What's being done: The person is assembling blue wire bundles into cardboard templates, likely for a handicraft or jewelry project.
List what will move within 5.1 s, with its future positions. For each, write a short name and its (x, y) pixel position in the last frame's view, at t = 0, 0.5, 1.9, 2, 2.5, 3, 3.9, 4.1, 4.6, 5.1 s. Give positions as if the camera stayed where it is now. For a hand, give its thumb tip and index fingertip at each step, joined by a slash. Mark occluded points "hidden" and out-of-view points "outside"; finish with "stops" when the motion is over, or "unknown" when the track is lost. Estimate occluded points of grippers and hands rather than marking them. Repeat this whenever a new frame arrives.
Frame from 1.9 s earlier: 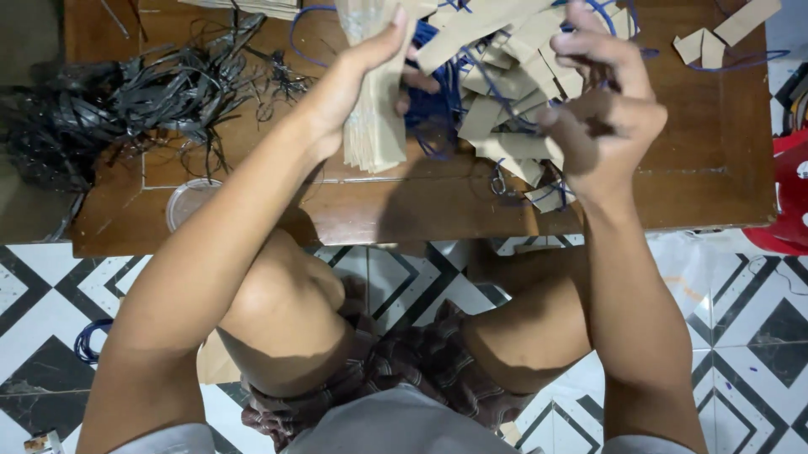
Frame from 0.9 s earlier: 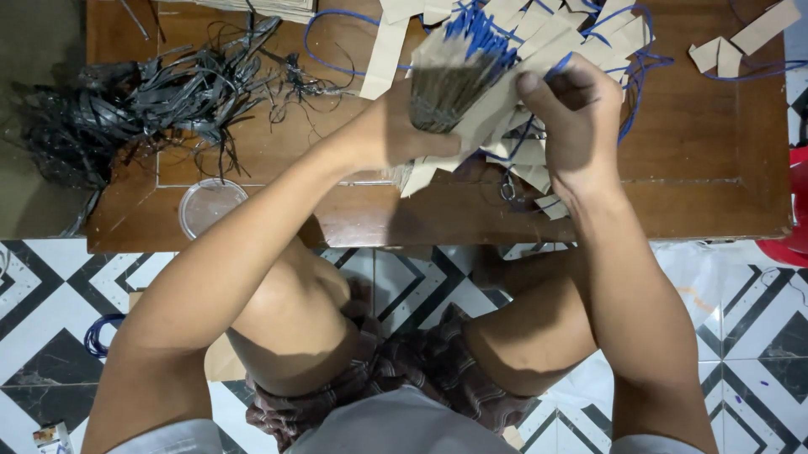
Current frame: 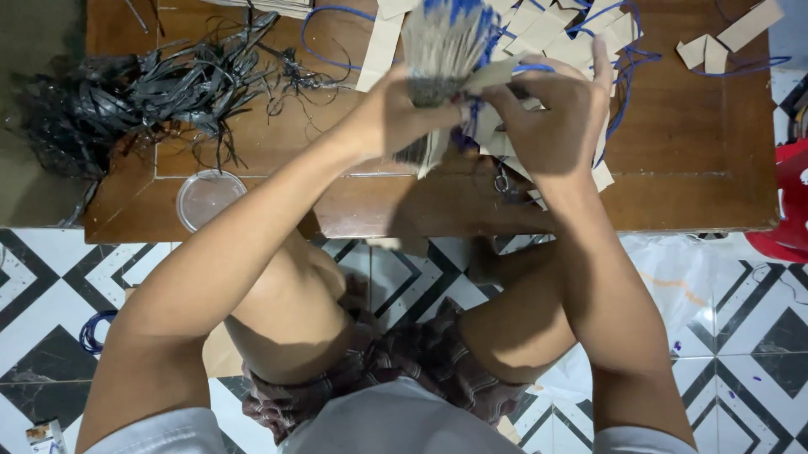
stack of cardboard strips with blue cord handles: (442, 76) (446, 64) (409, 60) (399, 49) (375, 48) (348, 33) (332, 57) (329, 58) (323, 60) (331, 56)
left hand: (459, 117)/(457, 116) (458, 148)/(433, 83) (389, 89)/(390, 34) (394, 61)/(385, 26) (388, 102)/(376, 51) (382, 43)/(361, 9) (367, 29)/outside (367, 33)/outside (362, 31)/outside (350, 24)/(375, 14)
right hand: (492, 93)/(505, 89) (456, 137)/(524, 11) (460, 43)/(477, 83) (477, 37)/(467, 54) (476, 77)/(479, 66) (516, 36)/(502, 27) (489, 58)/(482, 33) (439, 80)/(425, 38) (451, 62)/(437, 56) outside

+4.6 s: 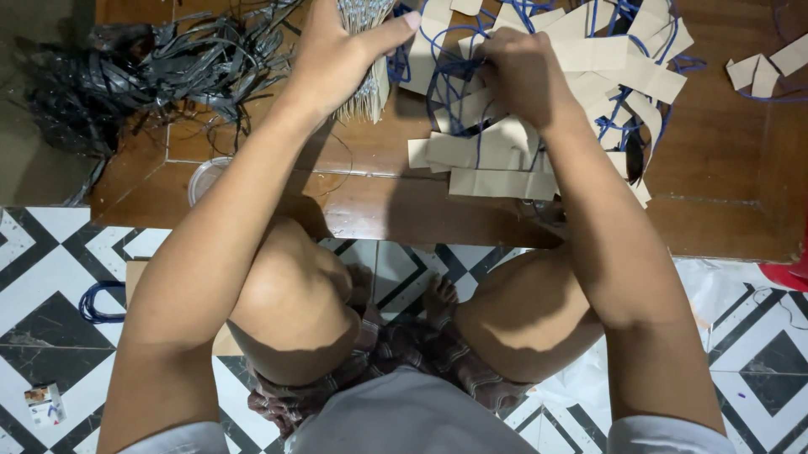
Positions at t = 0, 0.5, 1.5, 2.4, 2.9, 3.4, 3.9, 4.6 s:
stack of cardboard strips with blue cord handles: (364, 53) (376, 51) (410, 65) (399, 48) (364, 38) (371, 48) (331, 30) (359, 24)
cardboard strip with blue cord handle: hidden (593, 62) (463, 73) (501, 66) (571, 63) (553, 81) (556, 69) (627, 29)
left hand: (410, 27)/outside (400, 19)/(425, 10) (434, 37)/(453, 23) (449, 38)/outside (401, 1)/outside outside (355, 52)/outside (408, 2)/outside
right hand: (488, 62)/(474, 56) outside (504, 28)/outside (470, 73)/(491, 12) (649, 34)/outside (560, 76)/(535, 30) (556, 41)/(543, 26) (606, 32)/(584, 3)

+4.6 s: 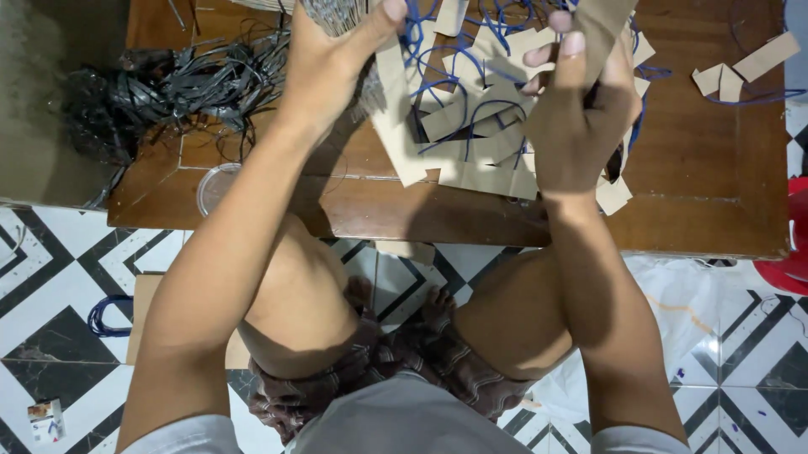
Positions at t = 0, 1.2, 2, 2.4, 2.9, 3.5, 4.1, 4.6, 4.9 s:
stack of cardboard strips with blue cord handles: (356, 38) (456, 87) (453, 95) (452, 100) (468, 121) (467, 164) (360, 89) (335, 74) (336, 73)
cardboard strip with blue cord handle: (593, 38) (502, 64) hidden hidden hidden hidden hidden hidden hidden
cardboard strip with blue cord handle: hidden (361, 107) (361, 107) (361, 107) (361, 107) (361, 107) (361, 107) (378, 132) (389, 132)
left hand: (399, 18)/outside (488, 151)/(491, 95) (477, 155)/(479, 115) (477, 160)/(475, 121) (476, 199)/(490, 148) (465, 205)/(461, 184) (376, 37)/(367, 69) (339, 32)/(353, 64) (325, 53)/(336, 78)
right hand: (574, 40)/(555, 16) (483, 108)/(520, 23) (469, 122)/(514, 23) (479, 107)/(495, 44) (456, 127)/(470, 48) (460, 139)/(443, 138) (461, 87)/(450, 84) (397, 163)/(390, 121) (437, 154)/(387, 116)

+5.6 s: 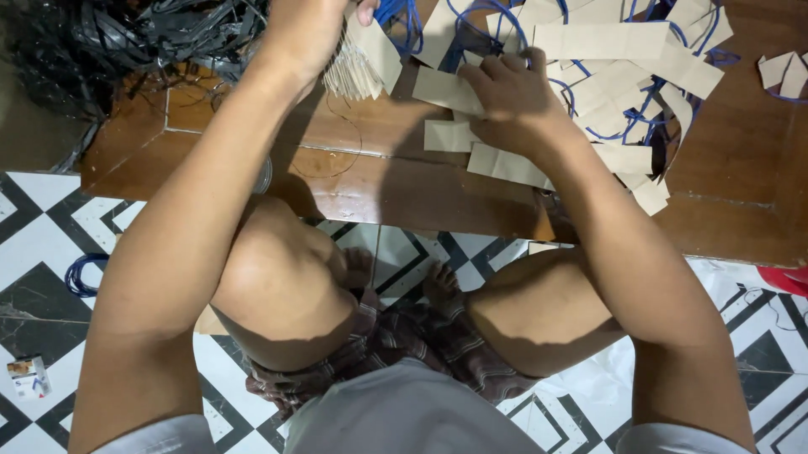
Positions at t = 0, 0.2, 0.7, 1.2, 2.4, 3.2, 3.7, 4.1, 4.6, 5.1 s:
stack of cardboard strips with blue cord handles: (364, 44) (359, 46) (362, 70) (409, 65) (457, 173) (422, 222) (419, 223) (421, 203) (442, 217) (460, 219)
cardboard strip with blue cord handle: (454, 91) (446, 80) (469, 116) (581, 100) (528, 207) hidden hidden hidden hidden hidden
left hand: (328, 13)/(333, 37) (331, 3)/(333, 27) (333, 10)/(321, 33) (423, 46)/(424, 46) (456, 216)/(471, 213) (387, 255)/(435, 234) (367, 249)/(445, 212) (352, 202)/(425, 165) (385, 204)/(420, 203) (514, 175)/(494, 64)
right hand: (482, 121)/(466, 67) (479, 113)/(466, 56) (486, 133)/(471, 93) (515, 99)/(567, 32) (520, 102)/(514, 81) (491, 216)/(483, 129) (510, 198)/(510, 166) (521, 273)/(499, 202) (500, 286)/(483, 286) (411, 289)/(408, 273)

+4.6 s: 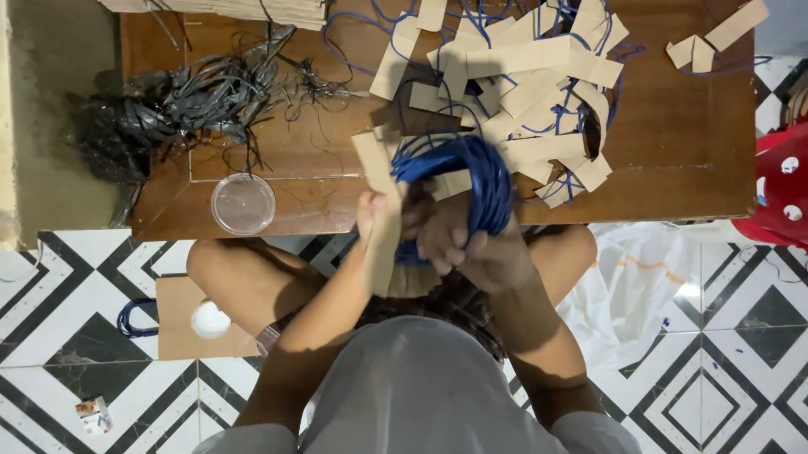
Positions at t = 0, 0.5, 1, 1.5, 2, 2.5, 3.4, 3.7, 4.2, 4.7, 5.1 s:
stack of cardboard strips with blue cord handles: (423, 195) (433, 188) (428, 191) (432, 191) (437, 206) (450, 177) (421, 245) (445, 218) (405, 192) (440, 199) (416, 196)
left hand: (376, 194)/(406, 191) (479, 153)/(446, 63) (488, 120)/(478, 87) (464, 98)/(466, 84) (474, 187)/(498, 165) (488, 95)/(484, 92) (399, 211)/(409, 158) (395, 215)/(419, 159) (356, 214)/(403, 185) (452, 270)/(426, 179) (430, 258)/(382, 160)
right hand: (473, 240)/(460, 244) (398, 251)/(396, 239) (397, 259)/(418, 248) (407, 251)/(413, 235) (416, 268)/(416, 252) (421, 235)/(428, 211) (471, 297)/(488, 290) (524, 270)/(532, 269) (500, 177)/(466, 171) (410, 255)/(409, 213) (386, 248)/(387, 212)

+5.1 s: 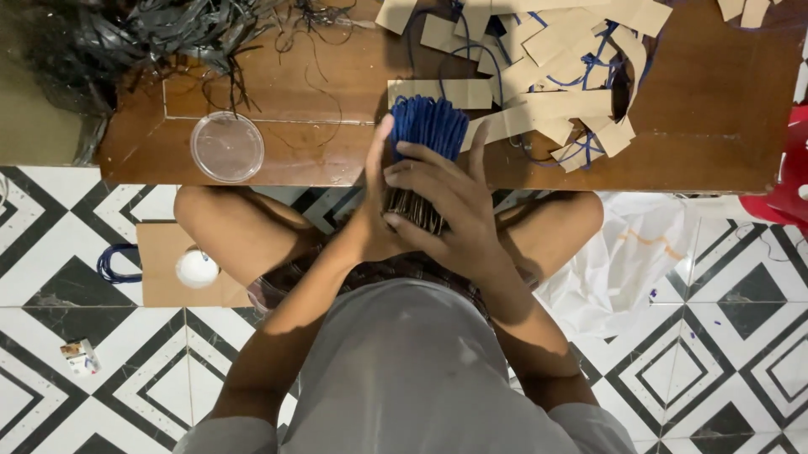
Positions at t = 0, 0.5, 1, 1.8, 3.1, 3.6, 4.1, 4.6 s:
stack of cardboard strips with blue cord handles: (423, 164) (415, 180) (446, 172) (317, 165) (286, 155) (249, 173) (253, 184) (280, 164)
cardboard strip with blue cord handle: (439, 93) (439, 93) (439, 93) (443, 101) (391, 11) (324, 105) (351, 124) (389, 142)
left hand: (434, 233)/(386, 119) (438, 236)/(394, 122) (432, 233)/(400, 131) (314, 203)/(319, 148) (268, 173)/(284, 141) (213, 196)/(236, 163) (231, 205)/(245, 172) (277, 193)/(284, 153)
right hand: (387, 221)/(390, 181) (363, 248)/(371, 210) (393, 240)/(393, 218) (461, 155)/(461, 112) (441, 55)/(410, 3) (351, 131)/(349, 92) (377, 139)/(363, 109) (408, 160)/(407, 126)

